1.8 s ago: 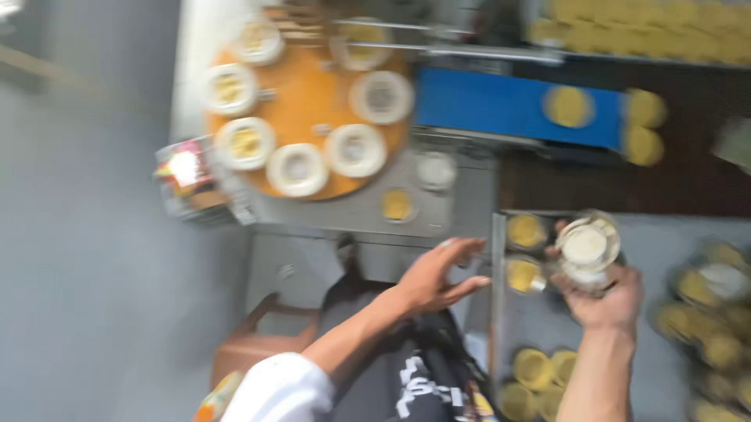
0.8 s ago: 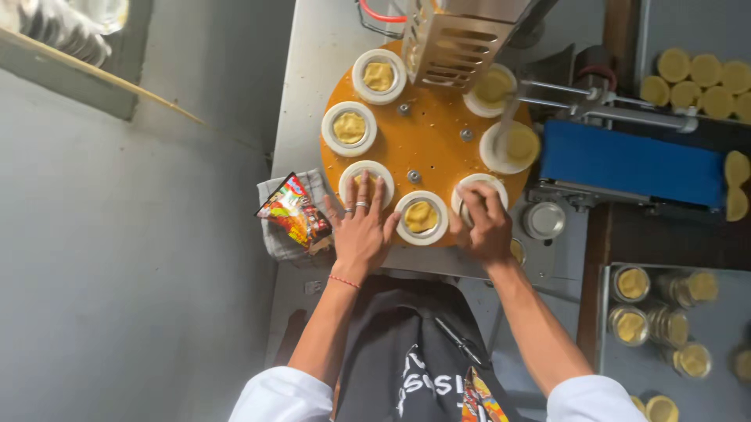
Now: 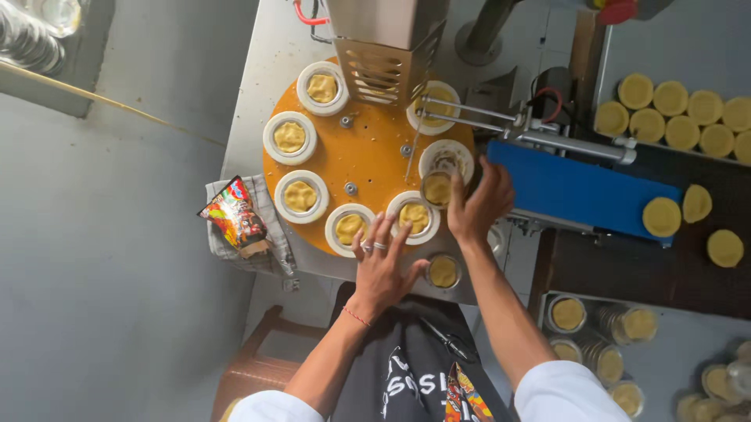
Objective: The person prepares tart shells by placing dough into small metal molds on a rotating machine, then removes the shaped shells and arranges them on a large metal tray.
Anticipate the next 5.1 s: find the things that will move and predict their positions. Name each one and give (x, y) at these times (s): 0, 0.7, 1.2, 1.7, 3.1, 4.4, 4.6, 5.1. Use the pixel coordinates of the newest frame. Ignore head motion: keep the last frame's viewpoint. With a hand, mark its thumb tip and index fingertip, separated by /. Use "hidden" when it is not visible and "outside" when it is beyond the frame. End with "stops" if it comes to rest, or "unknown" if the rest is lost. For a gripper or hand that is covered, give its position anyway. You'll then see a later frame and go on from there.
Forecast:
pressed yellow tart shell: (435, 105) (435, 105) (460, 247) (350, 259) (569, 277) stops
stack of metal molds with dough: hidden hidden hidden hidden hidden (664, 199) (618, 206) (606, 214)
left hand: (430, 263)/(411, 223) (353, 263)/(317, 218) (316, 270)/(296, 233) (359, 264)/(362, 228) (565, 337)/(559, 292) (550, 292)/(545, 276) (562, 288)/(562, 276) (571, 291)/(569, 277)
right hand: (458, 173)/(483, 156) (427, 249)/(489, 230) (439, 242)/(496, 254) (368, 259)/(407, 216) (591, 286)/(636, 263) (647, 196)/(683, 183) (597, 217)/(632, 187) (609, 230)/(601, 207)

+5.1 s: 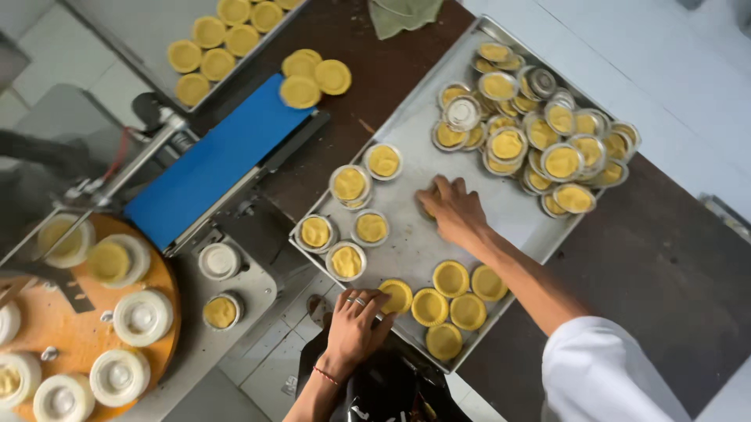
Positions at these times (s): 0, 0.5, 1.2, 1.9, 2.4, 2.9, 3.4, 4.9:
stack of metal molds with dough: (432, 199) (327, 309) (144, 380) hidden hidden hidden hidden hidden
pressed yellow tart shell: hidden hidden hidden hidden hidden (198, 158) (197, 204) (424, 275)
left hand: (396, 311)/(387, 299) (309, 335)/(294, 293) outside (66, 406)/(44, 383) (126, 375)/(93, 359) (186, 328)/(152, 315) (150, 339)/(136, 319) (441, 330)/(434, 279)
right hand: (443, 213)/(423, 195) (340, 305)/(326, 266) (133, 380)/(134, 359) outside/(63, 393) (199, 163)/(233, 117) (189, 189)/(227, 125) (189, 225)/(220, 169) (437, 270)/(433, 259)

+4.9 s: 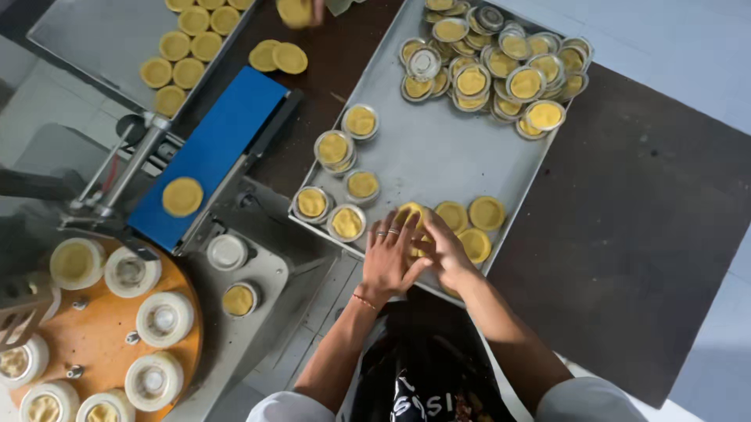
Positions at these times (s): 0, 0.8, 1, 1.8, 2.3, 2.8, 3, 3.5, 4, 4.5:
stack of metal molds with dough: hidden hidden hidden (512, 139) (505, 170) (521, 138) (512, 147) (529, 84) (336, 296) (137, 414)
left hand: (436, 258)/(419, 215) (403, 250)/(411, 229) (405, 251)/(412, 234) (444, 238)/(435, 225) (429, 239)/(421, 229) (421, 238)/(414, 228) (418, 235)/(408, 225) (399, 236)/(393, 232) (318, 302)/(304, 282) outside
right hand: (423, 212)/(419, 207) (446, 279)/(436, 242) (447, 278)/(438, 240) (490, 144)/(522, 121) (494, 195)/(490, 166) (507, 160)/(512, 131) (503, 167)/(511, 128) (499, 107)/(507, 76) (342, 273)/(335, 277) outside/(114, 421)

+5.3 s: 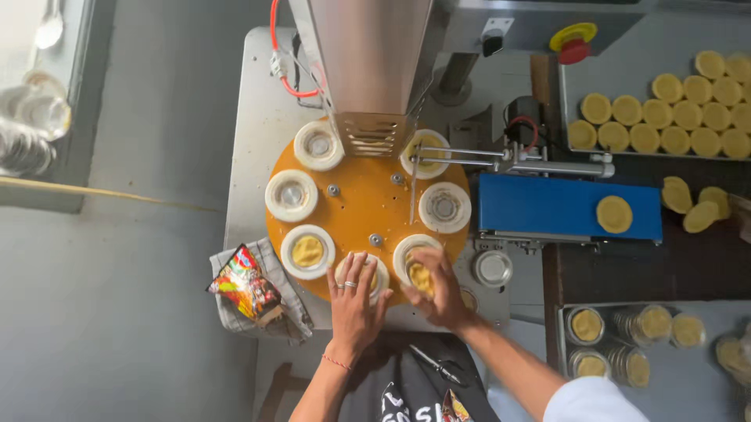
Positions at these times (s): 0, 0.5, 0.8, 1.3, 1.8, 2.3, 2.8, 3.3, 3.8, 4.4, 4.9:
pressed yellow tart shell: (425, 152) (425, 152) (425, 152) (493, 323) (417, 396) outside outside outside outside stops
left hand: (388, 289)/(376, 262) (439, 310)/(455, 287) (430, 316)/(449, 279) (381, 292)/(374, 256) (425, 404)/(443, 361) outside outside outside outside outside outside/(607, 420)
right hand: (406, 286)/(413, 258) (495, 346)/(530, 339) (521, 354)/(592, 391) (464, 324)/(530, 322) (504, 382)/(487, 332) outside outside outside outside outside outside

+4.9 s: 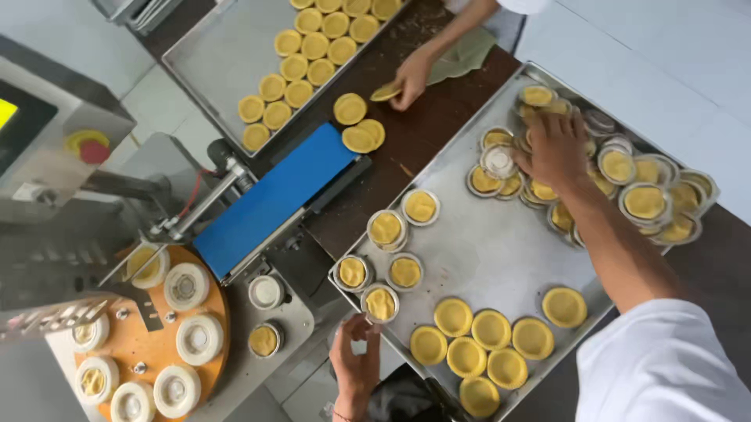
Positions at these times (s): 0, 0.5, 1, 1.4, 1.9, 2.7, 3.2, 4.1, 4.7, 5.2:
stack of metal molds with dough: (547, 131) (525, 148) (272, 364) (183, 406) (178, 354) hidden hidden hidden hidden hidden
pressed yellow tart shell: hidden hidden hidden hidden (102, 295) (224, 279) outside (483, 374) (520, 281) (520, 281)
left hand: (373, 327)/(366, 314) (354, 335)/(347, 324) (259, 409)/(232, 373) outside outside (185, 372)/(170, 350) outside/(204, 395) (329, 408)/(344, 377) (404, 358)/(396, 343) (380, 354)/(373, 342)
right hand: (509, 150)/(524, 110) (517, 143)/(536, 125) (301, 322)/(289, 325) (171, 416)/(175, 383) (172, 379)/(169, 342) (232, 301)/(231, 243) (232, 361)/(224, 315) (498, 356)/(501, 339) (503, 216)/(510, 170) (492, 217)/(469, 194)

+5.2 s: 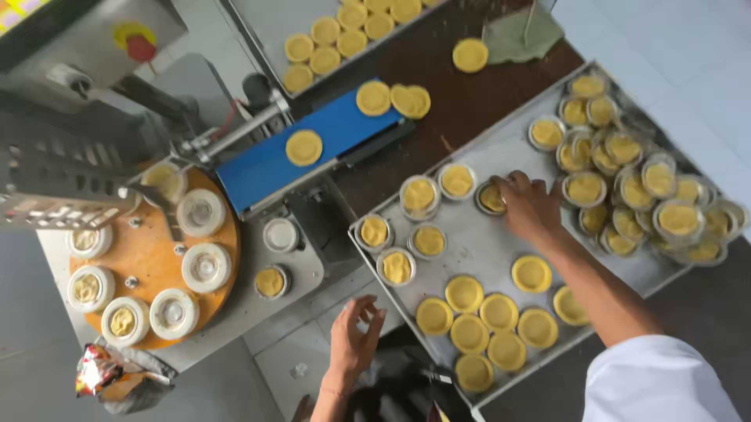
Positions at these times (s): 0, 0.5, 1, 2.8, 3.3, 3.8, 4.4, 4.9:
dark metal mold with dough: hidden (501, 188) (469, 253) (363, 293) (298, 198) (186, 237) (168, 259) (168, 259)
stack of metal molds with dough: hidden hidden hidden hidden (547, 271) (264, 288) (268, 256) hidden
left hand: (383, 313)/(377, 300) (381, 315)/(374, 302) (409, 321)/(401, 305) (380, 314)/(363, 269) (272, 197)/(288, 175) (204, 234)/(171, 221) (223, 285)/(193, 257) (262, 264)/(231, 250)
right hand: (513, 207)/(496, 180) (530, 197)/(527, 188) (476, 255)/(473, 256) (546, 156)/(544, 123) (566, 274)/(553, 248) (263, 311)/(254, 274) (249, 293)/(251, 244) (411, 104)/(437, 81)

